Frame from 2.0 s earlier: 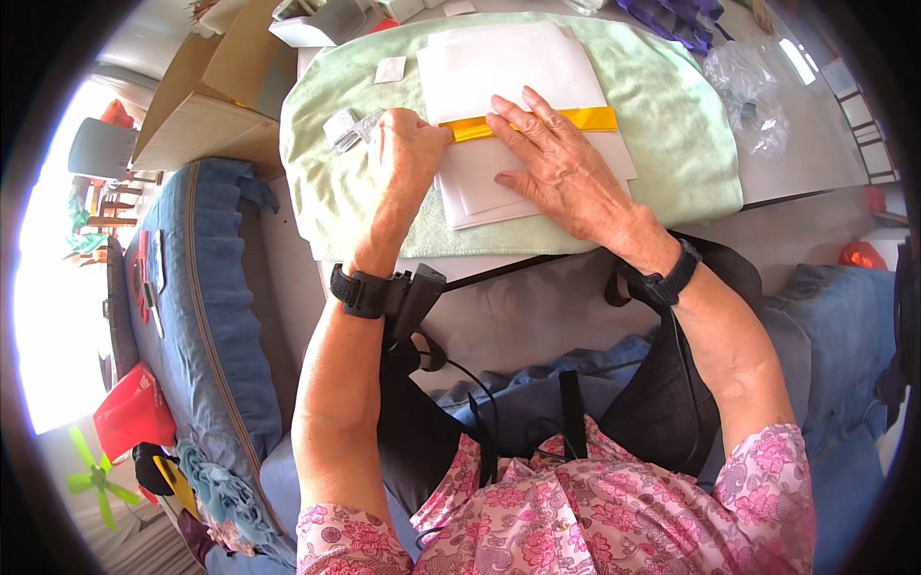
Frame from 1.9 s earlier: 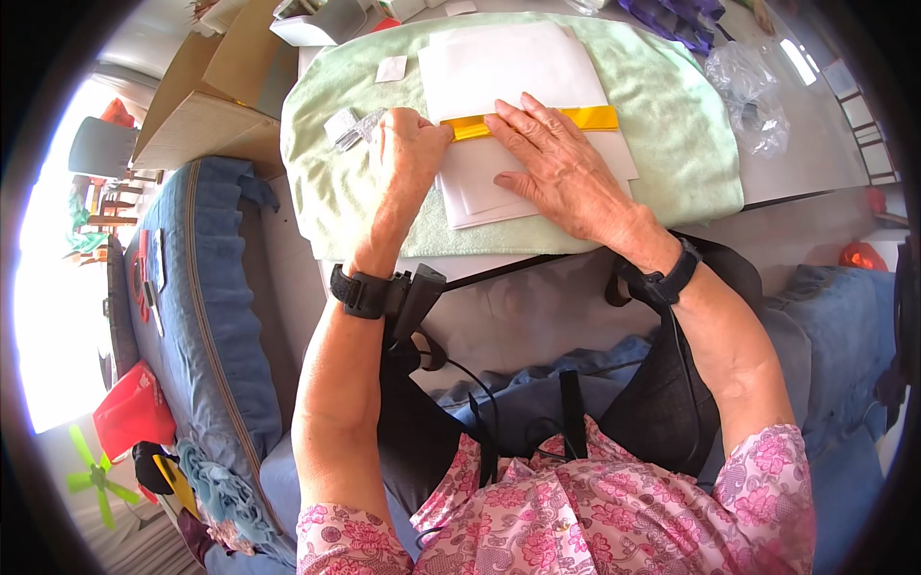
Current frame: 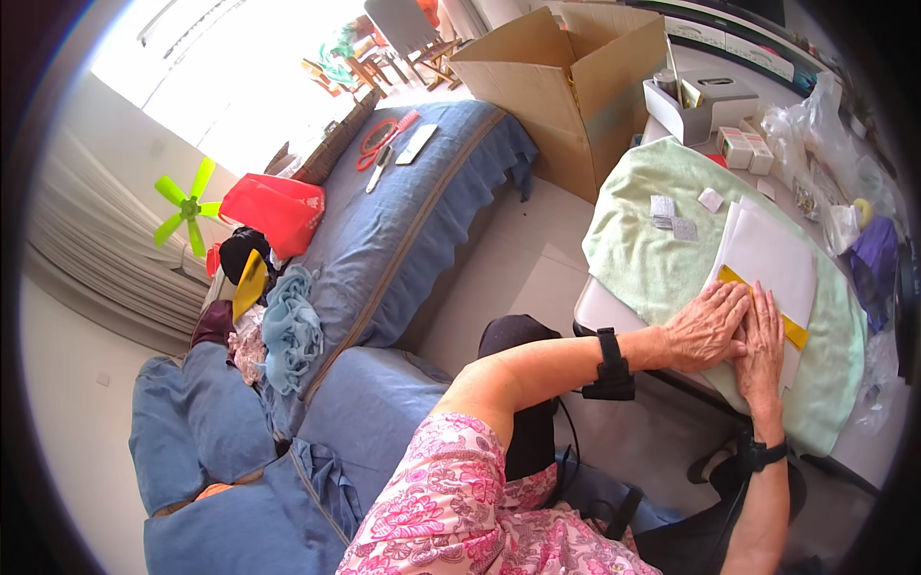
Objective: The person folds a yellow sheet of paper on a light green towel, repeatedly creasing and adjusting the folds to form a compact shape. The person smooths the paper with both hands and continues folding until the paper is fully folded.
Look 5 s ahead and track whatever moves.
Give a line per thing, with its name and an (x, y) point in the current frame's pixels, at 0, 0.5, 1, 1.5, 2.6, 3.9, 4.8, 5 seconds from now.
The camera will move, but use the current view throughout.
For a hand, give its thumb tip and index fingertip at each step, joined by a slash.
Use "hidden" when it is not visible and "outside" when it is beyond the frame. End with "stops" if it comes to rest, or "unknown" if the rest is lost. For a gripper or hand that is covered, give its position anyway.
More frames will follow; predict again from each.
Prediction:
left hand: (740, 355)/(746, 297) (733, 338)/(745, 289) (735, 337)/(739, 290) (733, 331)/(735, 287) (735, 321)/(739, 288) stops
right hand: (737, 328)/(751, 293) (728, 318)/(754, 283) (729, 318)/(755, 285) (730, 318)/(754, 282) (787, 331)/(803, 320) (785, 333)/(797, 329) (792, 329)/(799, 338) (791, 331)/(799, 339)

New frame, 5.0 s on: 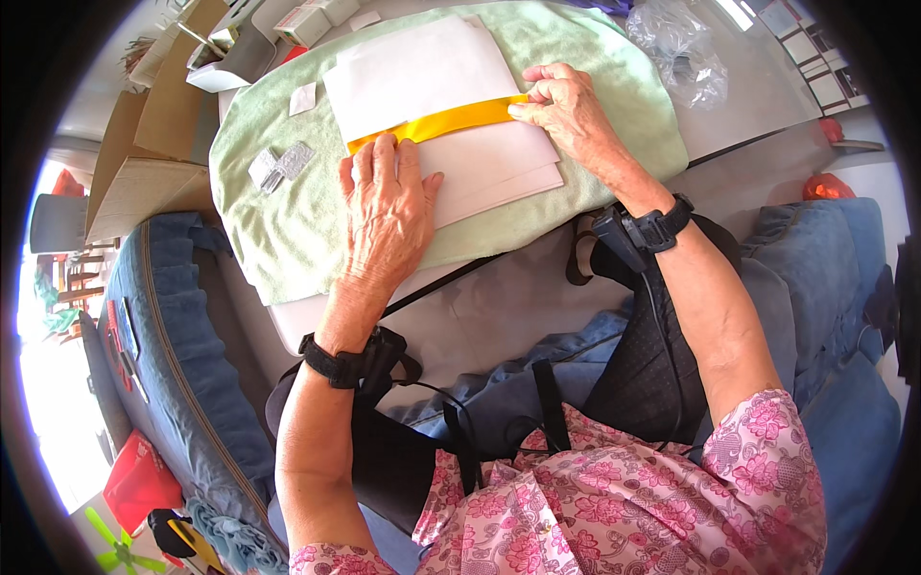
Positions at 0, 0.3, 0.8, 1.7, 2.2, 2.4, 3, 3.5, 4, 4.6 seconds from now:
yellow and white pleated paper sheet: (445, 128) (445, 129) (443, 129) (444, 129) (439, 132) (437, 134) (437, 135) (430, 135) (426, 136) (435, 134)
left hand: (430, 179)/(409, 142) (429, 179)/(408, 142) (428, 179)/(408, 143) (428, 179)/(409, 143) (434, 177)/(412, 142) (434, 177)/(413, 144) (430, 177)/(409, 142) (433, 177)/(407, 143) (434, 170)/(398, 126) (472, 172)/(415, 126)
right hand: (514, 111)/(532, 108) (513, 115)/(525, 109) (512, 115)/(526, 112) (521, 111)/(525, 92) (516, 122)/(496, 102) (509, 134)/(486, 108) (457, 169)/(473, 107) (443, 175)/(440, 111) (446, 173)/(437, 118) (459, 174)/(440, 119)

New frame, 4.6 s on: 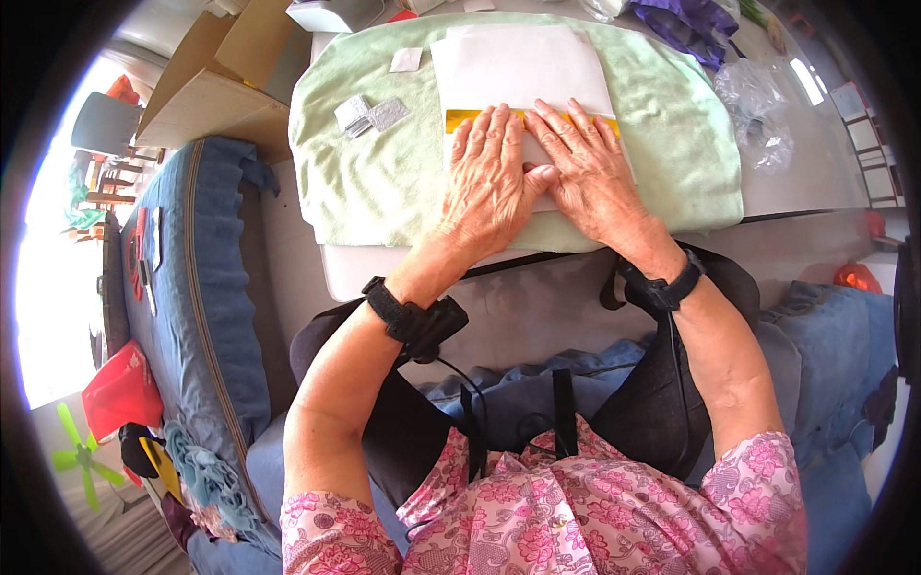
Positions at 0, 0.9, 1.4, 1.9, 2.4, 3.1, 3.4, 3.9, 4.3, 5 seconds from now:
yellow and white pleated paper sheet: (528, 128) (524, 128) (528, 127) (523, 130) (526, 129) (519, 124) (515, 121) (515, 118) (527, 107) (549, 90)
left hand: (557, 172)/(512, 116) (516, 163)/(476, 115) stops
right hand: (539, 172)/(535, 116) (524, 166)/(537, 109) (540, 155)/(561, 100) unknown

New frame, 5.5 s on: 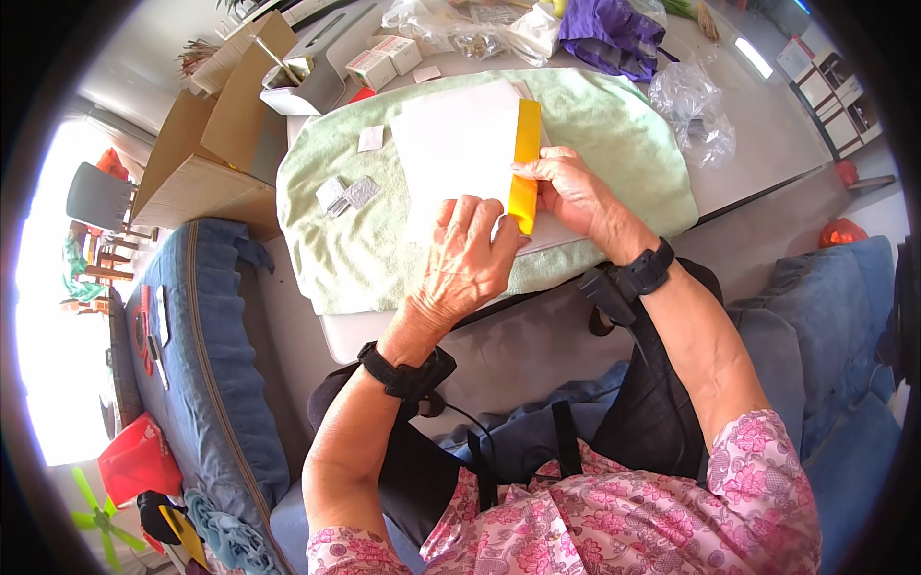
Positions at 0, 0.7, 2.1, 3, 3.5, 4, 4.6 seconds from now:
yellow and white pleated paper sheet: (492, 168) (488, 210) (463, 180) (475, 172) (474, 184) (481, 183) (490, 206)
left hand: (508, 240)/(505, 221) (412, 167)/(409, 161) (405, 212)/(399, 216) (423, 226)/(423, 198) (420, 212)/(420, 207) (428, 218)/(428, 214) (354, 210)/(367, 185)
right hand: (512, 159)/(506, 162) (522, 185)/(490, 177) (495, 253)/(475, 179) (529, 199)/(516, 184) (525, 184)/(522, 169) (526, 208)/(526, 185) (528, 182)/(522, 167)

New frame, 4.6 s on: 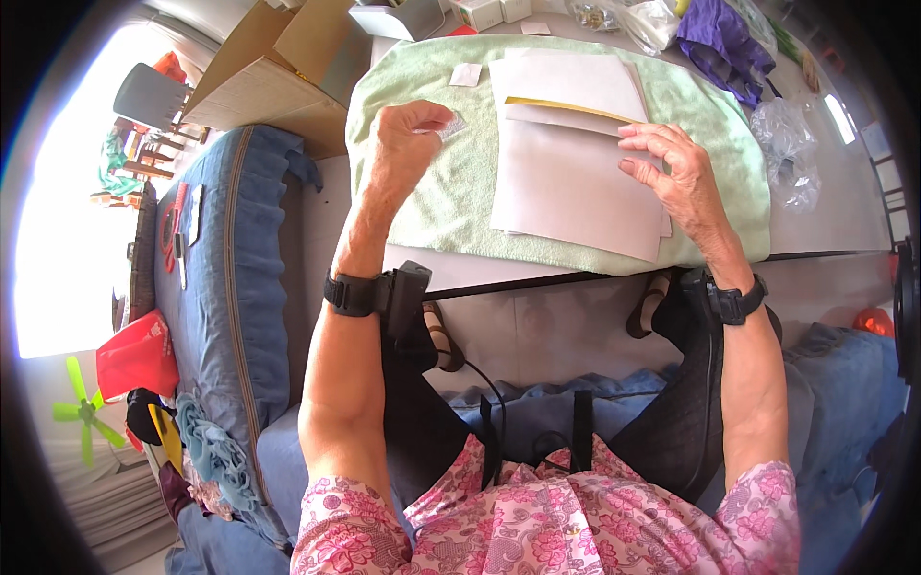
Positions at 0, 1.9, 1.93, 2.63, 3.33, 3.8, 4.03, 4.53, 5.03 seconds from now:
small textured silver foil square: (450, 126) (453, 148) stops
small pale silver paper square: hidden (414, 119) (415, 119) (410, 124) (401, 126) (401, 121) (400, 123) (404, 130) (404, 137)
left hand: (434, 141)/(454, 119) (413, 132)/(401, 112) (413, 131)/(401, 111) (401, 131)/(390, 124) (388, 129)/(385, 129) (381, 120)/(384, 124) (385, 121)/(386, 126) (395, 129)/(391, 129) (398, 130)/(387, 145)
right hand: (626, 163)/(622, 147) (625, 144)/(623, 136) stops

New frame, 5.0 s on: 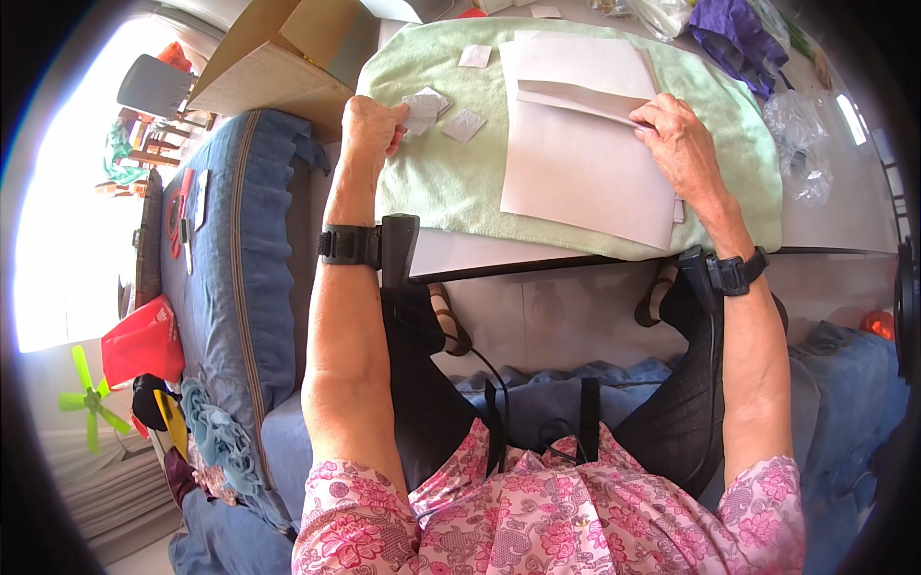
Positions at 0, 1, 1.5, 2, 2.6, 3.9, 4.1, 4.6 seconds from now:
small textured silver foil square: (463, 125) (463, 125) (463, 125) (463, 125) (463, 125) (473, 141) (475, 140) (495, 126)
small pale silver paper square: (413, 118) (384, 131) (410, 101) (457, 97) (468, 128) (473, 131) (474, 130) (472, 117)
left hand: (407, 110)/(396, 126) (377, 116)/(367, 136) (392, 96)/(399, 99) (437, 101)/(443, 93) (459, 126)/(454, 114) (463, 136)/(454, 118) (463, 138)/(455, 122) (468, 122)/(457, 122)

